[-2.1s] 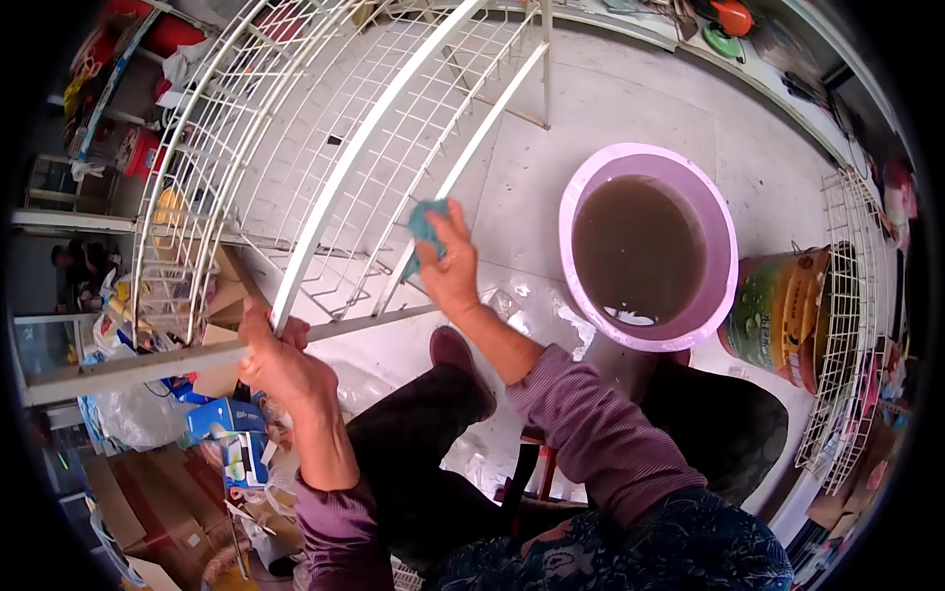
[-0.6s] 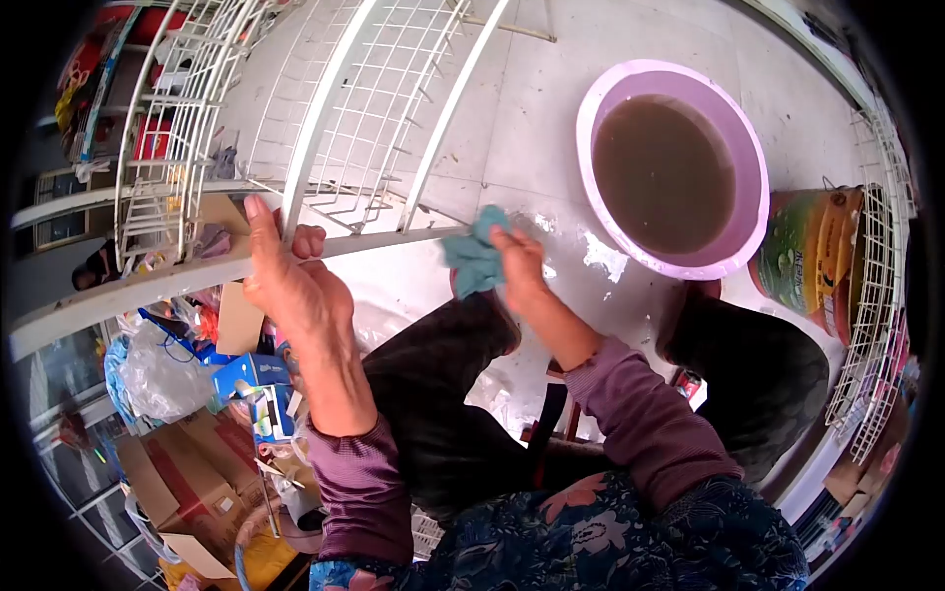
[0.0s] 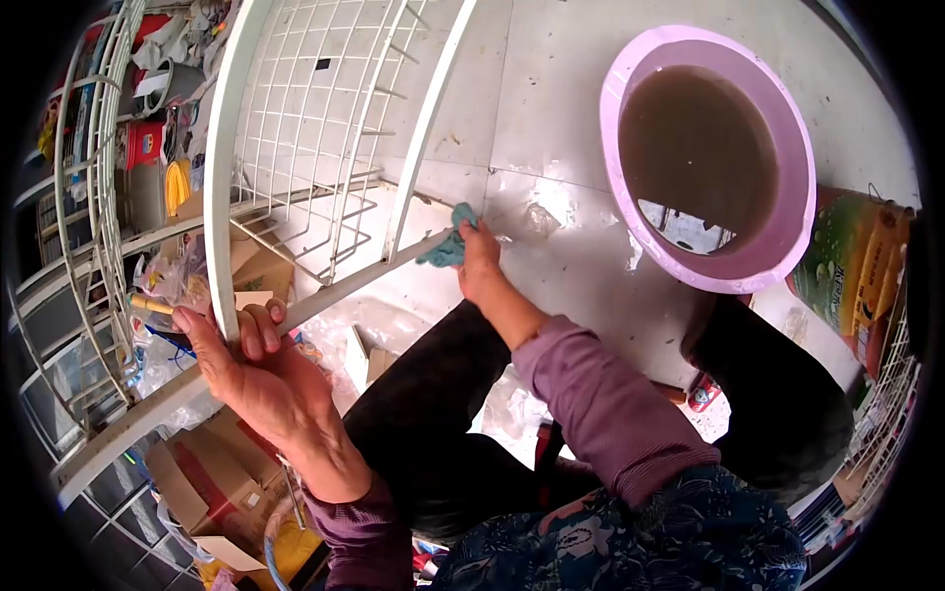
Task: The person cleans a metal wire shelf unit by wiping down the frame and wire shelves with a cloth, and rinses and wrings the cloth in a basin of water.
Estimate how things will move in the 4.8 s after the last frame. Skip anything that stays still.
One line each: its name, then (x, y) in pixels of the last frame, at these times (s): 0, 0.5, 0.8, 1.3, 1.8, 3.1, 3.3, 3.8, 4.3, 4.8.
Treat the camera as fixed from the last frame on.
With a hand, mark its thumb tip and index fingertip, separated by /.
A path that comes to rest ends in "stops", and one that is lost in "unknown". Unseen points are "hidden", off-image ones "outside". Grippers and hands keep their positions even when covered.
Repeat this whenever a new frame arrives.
teal cleaning cloth: (449, 241) (388, 279) (402, 344) (819, 365) (821, 363) (851, 399) (835, 360) (763, 297) (726, 302) (723, 394)
white metal wire shelf unit: (214, 148) (52, 172) hidden hidden hidden (218, 84) stops
small red folding stool: (552, 449) (552, 449) (552, 449) (552, 449) hidden (638, 432) (631, 421) (621, 426) (618, 428) outside
left hand: (176, 325)/(201, 303) (181, 310)/(228, 305) (193, 297)/(235, 306) (336, 406)/(243, 410) unknown
right hand: (463, 221)/(462, 217) (411, 253)/(394, 251) (443, 297)/(391, 285) (890, 325)/(861, 302) (882, 329)/(858, 318) (900, 368)/(876, 332) (886, 335)/(856, 293) (783, 281)/(768, 294) (738, 267)/(718, 280) (740, 407)/(710, 373)

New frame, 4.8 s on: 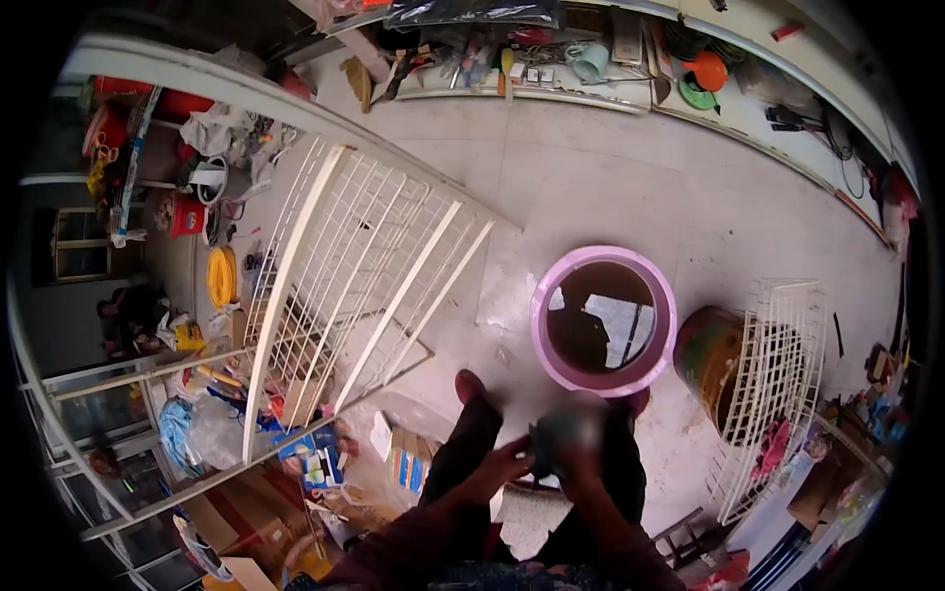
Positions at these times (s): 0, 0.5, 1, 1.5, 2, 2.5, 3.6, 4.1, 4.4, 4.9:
teal cleaning cloth: (558, 440) (493, 449) (339, 485) hidden hidden hidden hidden hidden hidden hidden
white metal wire shelf unit: (310, 281) (310, 281) (310, 281) (310, 281) (329, 201) (339, 206) (353, 233) (357, 231) (351, 222) (330, 233)
left hand: (528, 459)/(532, 442) (433, 450)/(446, 433) (327, 535)/(327, 520) unknown
right hand: (562, 445)/(556, 433) (566, 422)/(544, 422) (405, 465)/(373, 422) unknown

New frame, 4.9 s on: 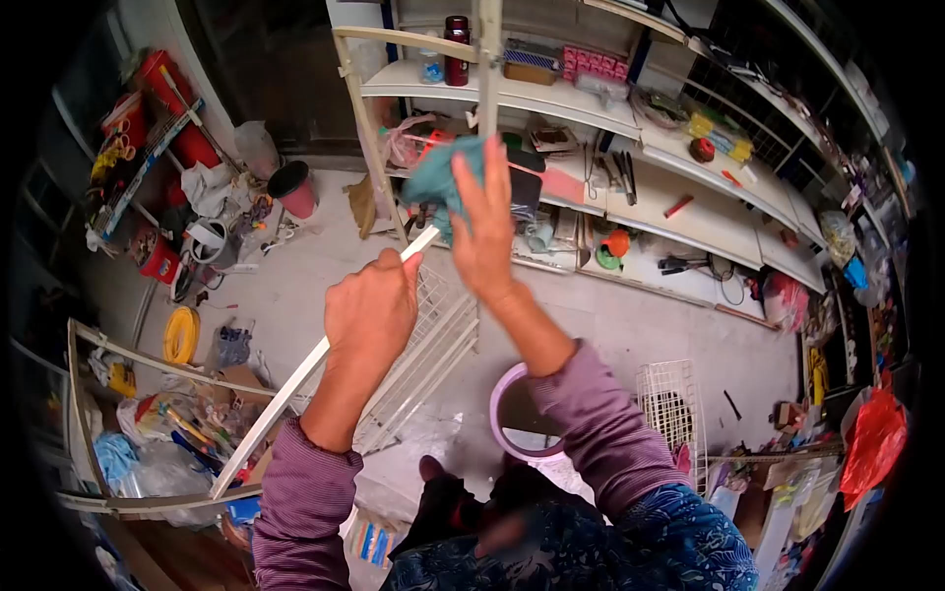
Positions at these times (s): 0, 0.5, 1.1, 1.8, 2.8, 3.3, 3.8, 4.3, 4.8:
teal cleaning cloth: (443, 180) (432, 223) (269, 420) (209, 480) (314, 395) (392, 292) (79, 446) (76, 360) (111, 490)
white metal wire shelf unit: (362, 325) (346, 333) (326, 369) (334, 366) stops
left hand: (416, 262)/(390, 281) (395, 261)/(378, 281) (229, 568)/(191, 544) (206, 502)/(197, 469) (203, 500)/(204, 466) (214, 474)/(223, 481) (223, 483)/(231, 489) (222, 481)/(230, 488) (229, 478)/(237, 481)
right hand: (474, 211)/(471, 155) (447, 216)/(446, 184) (285, 423)/(258, 384) (257, 499)/(210, 487) (362, 366)/(296, 356) (415, 271)/(374, 242) (122, 472)/(85, 481) (84, 345)/(68, 350) (121, 471)/(92, 487)

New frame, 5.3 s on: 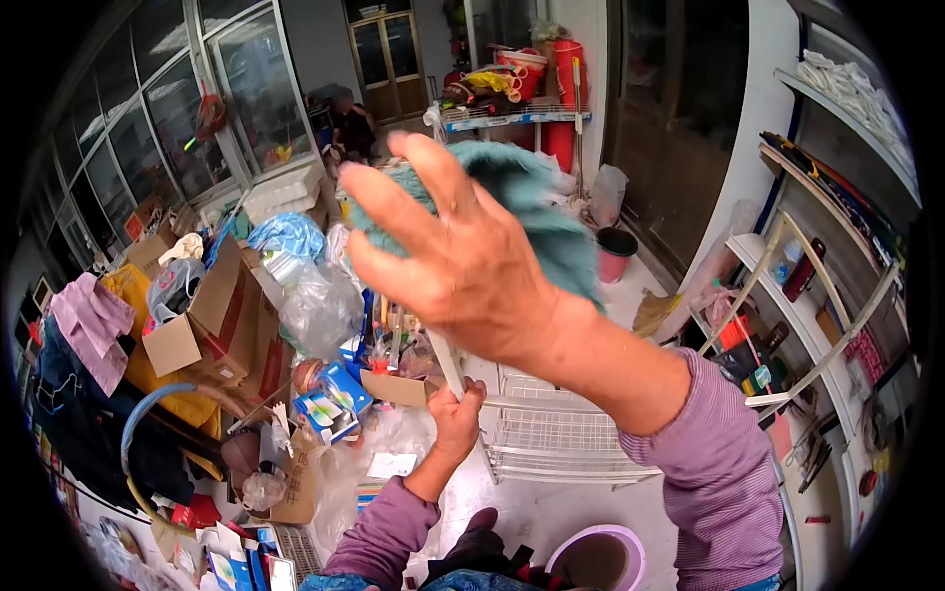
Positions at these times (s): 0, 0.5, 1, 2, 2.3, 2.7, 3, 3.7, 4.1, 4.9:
teal cleaning cloth: (509, 207) (508, 186) (533, 268) (549, 331) (535, 326) (647, 299) (628, 378) (598, 482) (617, 440) (596, 403)
white metal wire shelf unit: (576, 399) (576, 405) (568, 407) (568, 394) (576, 382) (575, 376) (585, 375) (593, 378) (592, 378) (587, 385)
left hand: (475, 386)/(477, 393) (480, 385)/(478, 392) (483, 383)/(481, 389) (471, 389)/(466, 388) (416, 357)/(403, 313) (457, 364)/(436, 321) (453, 358)/(440, 334) (418, 353)/(465, 382) (435, 370)/(463, 387) (417, 384)/(465, 389)
right hand: (393, 251)/(394, 250) (509, 155)/(530, 66) (550, 261)/(559, 202) (577, 306)/(562, 304) (543, 344)/(535, 330) (691, 279)/(700, 254) (621, 392)/(627, 374) (617, 488)/(622, 467) (635, 447)/(632, 439) (565, 412)/(567, 401)

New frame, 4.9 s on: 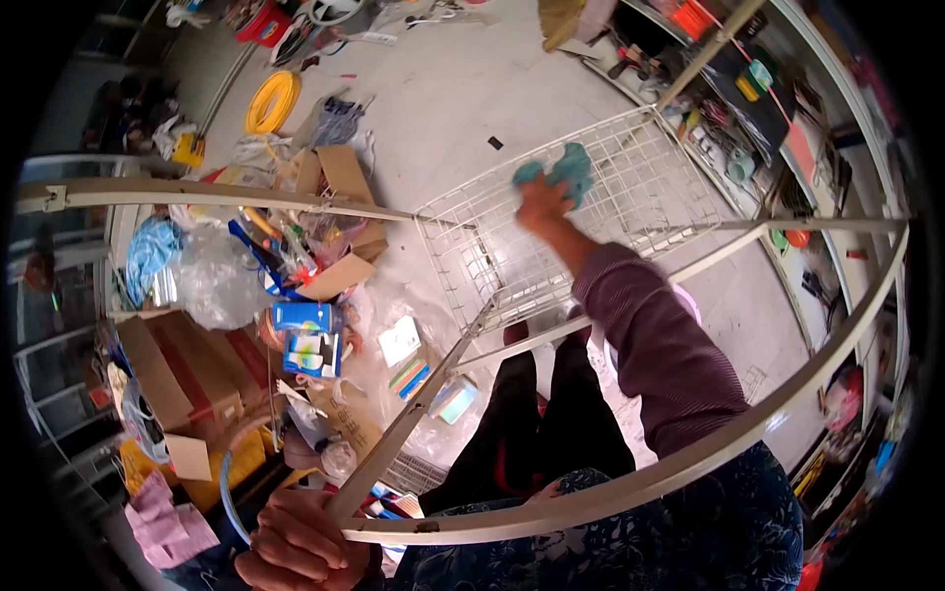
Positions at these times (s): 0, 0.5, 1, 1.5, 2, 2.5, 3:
teal cleaning cloth: (558, 174) (446, 190) (475, 287) (389, 179) (358, 218) (339, 182) (93, 201)
white metal wire shelf unit: (539, 259) (500, 251) (479, 243) (493, 221) (501, 213) (465, 211) (422, 223)
right hand: (524, 209)/(517, 189) (463, 204)/(445, 188) (522, 308)/(505, 317) (403, 193)/(384, 169) (388, 222)/(374, 213) (347, 184)/(309, 183) (119, 182)/(71, 182)

